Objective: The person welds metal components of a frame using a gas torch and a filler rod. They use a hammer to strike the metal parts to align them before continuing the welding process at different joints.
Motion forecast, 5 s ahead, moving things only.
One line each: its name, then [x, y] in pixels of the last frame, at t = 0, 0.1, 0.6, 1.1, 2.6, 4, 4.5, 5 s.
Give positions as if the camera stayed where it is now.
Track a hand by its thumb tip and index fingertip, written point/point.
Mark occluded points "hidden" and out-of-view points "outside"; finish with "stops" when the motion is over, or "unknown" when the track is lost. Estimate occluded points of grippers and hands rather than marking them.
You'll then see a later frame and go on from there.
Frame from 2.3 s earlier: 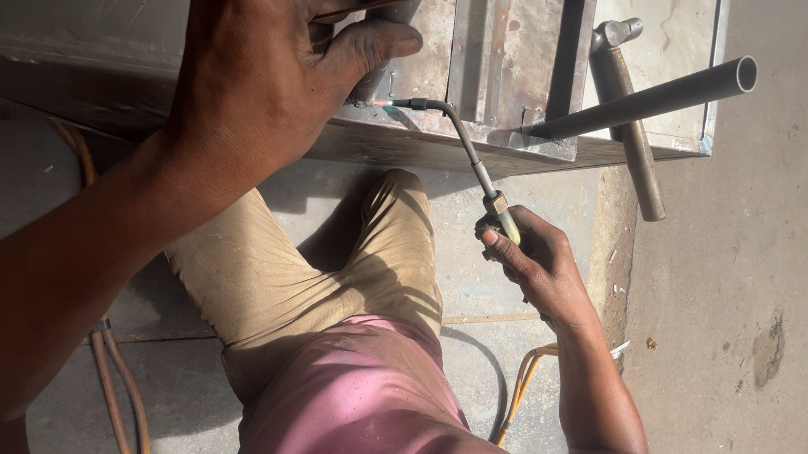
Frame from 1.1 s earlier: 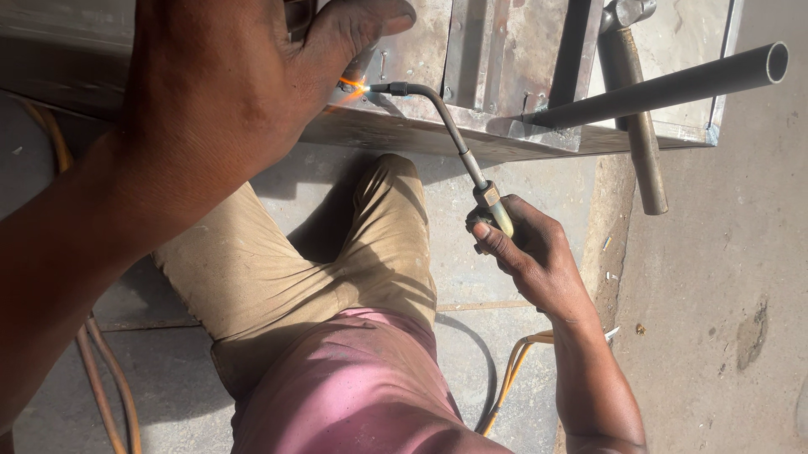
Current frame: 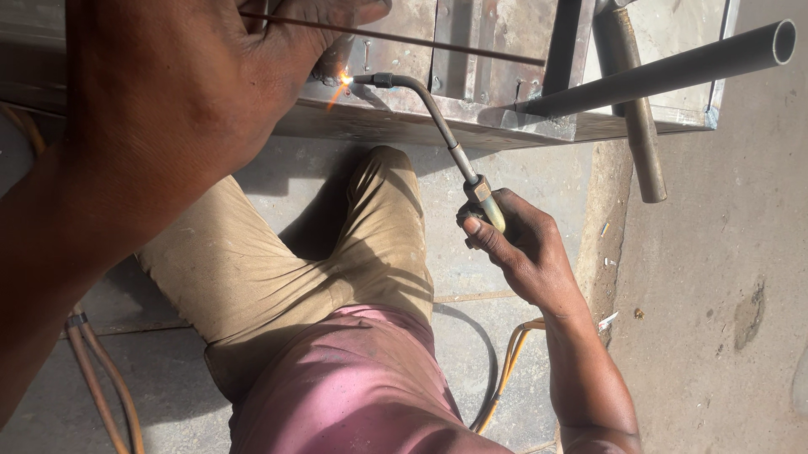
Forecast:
gas welding torch: [477, 189] [476, 190] [474, 190] [475, 193] [470, 193] [539, 211] [609, 241] [563, 252]
thin filler rod: [391, 38] [393, 40] [393, 45] [413, 45] [444, 47] [371, 75] [440, 140] [462, 125]
steel pipe: [336, 55] [335, 58] [335, 60] [334, 60] [335, 59] [343, 52] [497, 82] [500, 99]
left hand: [349, 17]/[312, 43] [347, 19]/[304, 49] [333, 44]/[292, 67] [327, 52]/[285, 65] [318, 69]/[275, 66] [360, 49]/[311, 23] [488, 132]/[501, 41] [489, 144]/[486, 85]
right hand: [465, 225]/[470, 223] [466, 226]/[469, 223] [462, 226]/[466, 219] [464, 231]/[466, 218] [460, 231]/[461, 218] [519, 242]/[520, 242] [587, 264]/[584, 260] [547, 279]/[546, 273]

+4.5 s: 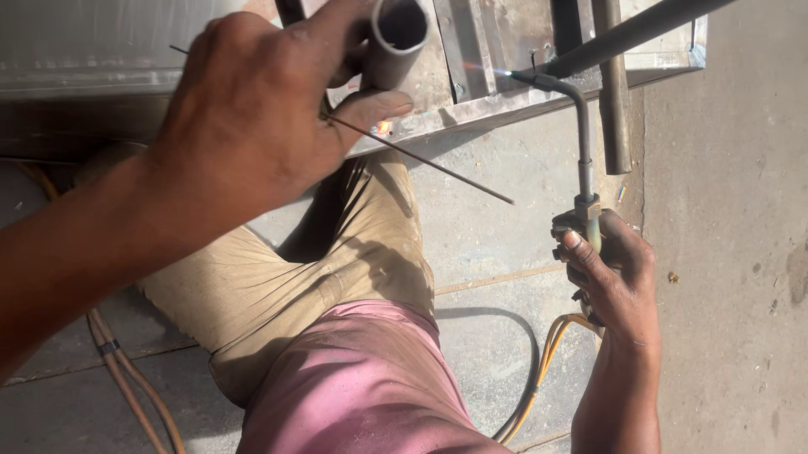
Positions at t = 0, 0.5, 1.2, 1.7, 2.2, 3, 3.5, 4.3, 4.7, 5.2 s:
gas welding torch: [586, 206] [541, 223] [495, 226] [494, 220] [498, 219] [498, 217] [494, 219] [510, 183] [505, 180] [504, 179]
thin filler rod: [347, 126] [364, 107] [388, 139] [410, 133] [417, 127] [427, 118] [432, 116] [437, 118] [449, 127] [459, 134]
steel pipe: [391, 57] [395, 74] [376, 74] hidden hidden hidden hidden hidden hidden hidden
left hand: [400, 110]/[381, 14] [398, 123]/[377, 62] [386, 123]/[347, 93] [382, 126]/[344, 81] unknown
right hand: [565, 233]/[565, 229] [525, 254]/[529, 248] [482, 257]/[484, 239] [479, 251]/[484, 235] [485, 248]/[487, 231] [487, 248]/[488, 231] [483, 248]/[486, 233] [500, 216]/[506, 208] [491, 213]/[500, 207] [491, 211]/[499, 201]

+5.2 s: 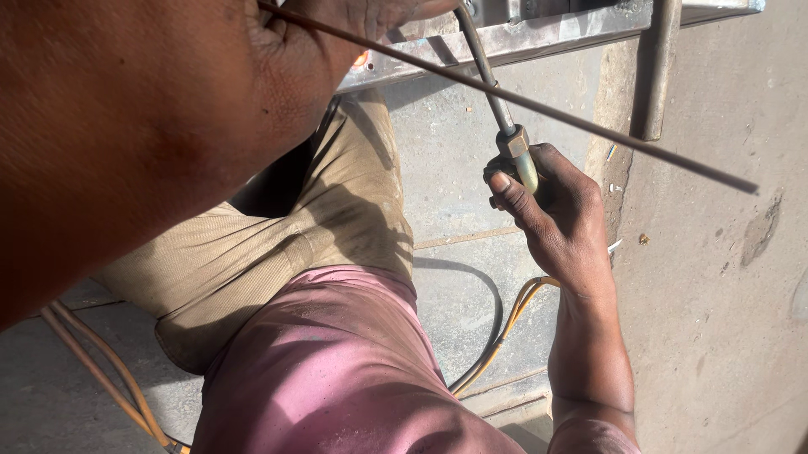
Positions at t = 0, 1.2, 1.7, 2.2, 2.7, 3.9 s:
gas welding torch: [511, 141] [510, 138] [509, 141] [506, 140] [501, 138] [642, 154]
thin filler rod: [473, 83] [483, 90] [477, 97] [473, 102] [461, 102] outside
rectangular metal frame: [492, 15] [492, 15] [492, 15] [492, 15] [492, 15] outside
left hand: [355, 96]/[308, 66] [356, 91]/[308, 60] [352, 86]/[304, 55] [353, 84]/[303, 56] [351, 84]/[299, 55] outside
right hand: [493, 182]/[501, 167] [489, 181]/[497, 169] [491, 181]/[498, 171] [489, 178]/[493, 159] [488, 179]/[494, 150] [607, 177]/[609, 171]

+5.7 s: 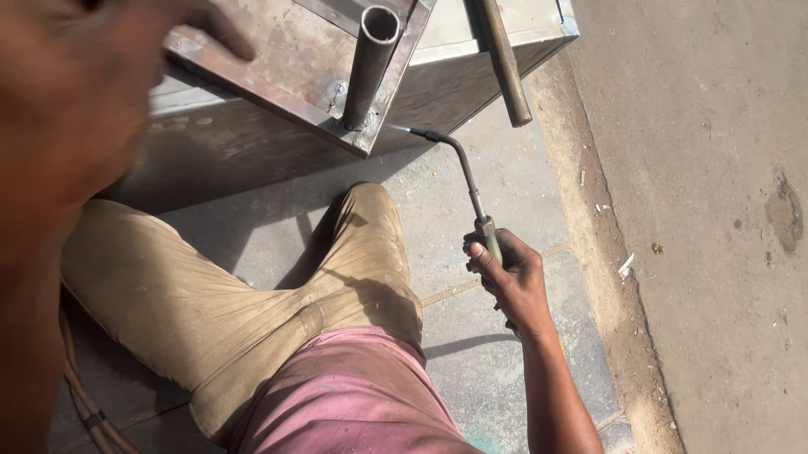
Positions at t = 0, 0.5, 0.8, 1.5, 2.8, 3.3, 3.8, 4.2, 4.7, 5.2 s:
gas welding torch: [485, 227] [449, 228] [447, 230] stops
thin filler rod: hidden [175, 144] [187, 149] [192, 161] [197, 162] [197, 165] [196, 159] [194, 159] [189, 166] [184, 163]
rectangular metal frame: [297, 44] [290, 66] stops
left hand: [267, 75]/[219, 12] [151, 131]/[159, 121] [263, 134]/[254, 120] [254, 146]/[238, 130] [259, 148]/[250, 131] [263, 150]/[250, 133] [259, 145]/[246, 126] [260, 147]/[249, 131] [255, 151]/[240, 129] [247, 151]/[235, 130]
right hand: [471, 246]/[471, 246] [431, 269]/[443, 242] [427, 268]/[440, 240] [423, 266]/[438, 241] [422, 264]/[436, 242] [422, 265]/[437, 240] [421, 266]/[436, 241] [419, 265]/[435, 241] [423, 255]/[435, 245] [422, 253]/[433, 242]

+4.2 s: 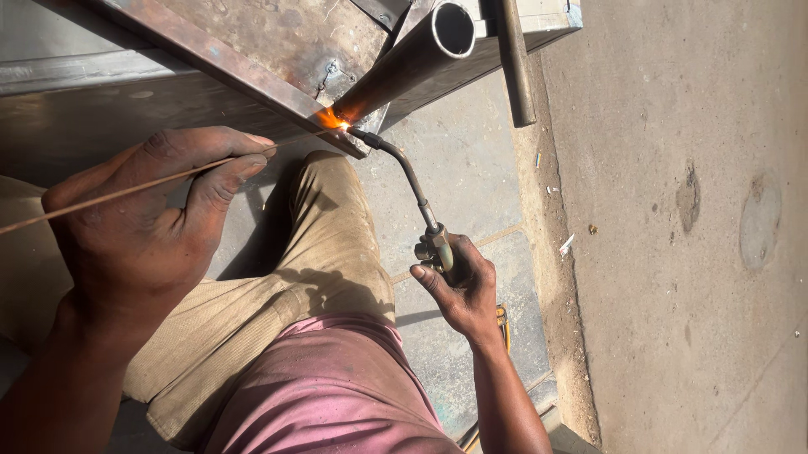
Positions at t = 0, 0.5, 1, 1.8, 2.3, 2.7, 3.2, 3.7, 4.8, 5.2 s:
thin filler rod: [168, 178] [162, 190] [153, 184] [143, 177] [142, 173] [144, 172] [150, 171] [147, 170] [156, 167] [161, 165]
left hand: [259, 162]/[245, 141] [254, 169]/[236, 140] [242, 166]/[227, 139] [245, 157]/[227, 132] [239, 154]/[224, 133] [234, 155]/[220, 140] [239, 152]/[226, 143] [239, 154]/[221, 145] [240, 155]/[230, 142] [242, 150]/[230, 140]

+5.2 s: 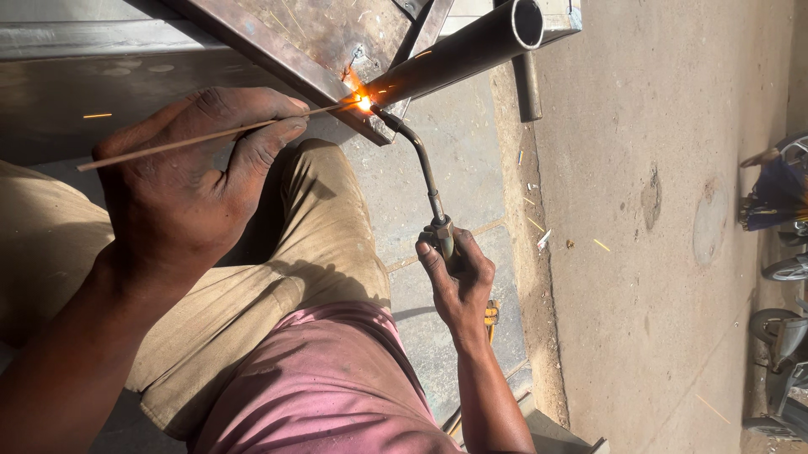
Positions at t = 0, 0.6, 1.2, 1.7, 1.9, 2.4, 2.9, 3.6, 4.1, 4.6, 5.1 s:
gas welding torch: [441, 224] [440, 223] [439, 223] [442, 226] [462, 235] [426, 221] [437, 219] [455, 206] [460, 201] stops
thin filler rod: [217, 135] [221, 129] [222, 124] [227, 121] [232, 121] [273, 139] [250, 129] [293, 189] [301, 194] [303, 199] [297, 204]
left hand: [296, 124]/[285, 113] [298, 123]/[285, 108] [298, 122]/[286, 106] [306, 120]/[289, 100] [300, 118]/[289, 103] [309, 138]/[295, 112] [284, 118]/[268, 105] [317, 178]/[296, 161] [321, 180]/[305, 167] [316, 182]/[305, 167] [314, 183]/[303, 173]
right hand: [419, 248]/[429, 236] [418, 247]/[430, 232] [417, 248]/[428, 234] [418, 250]/[429, 236] [432, 255]/[443, 238] [408, 244]/[416, 227] [418, 240]/[424, 226] [442, 234]/[443, 220] [447, 230]/[449, 216] stops

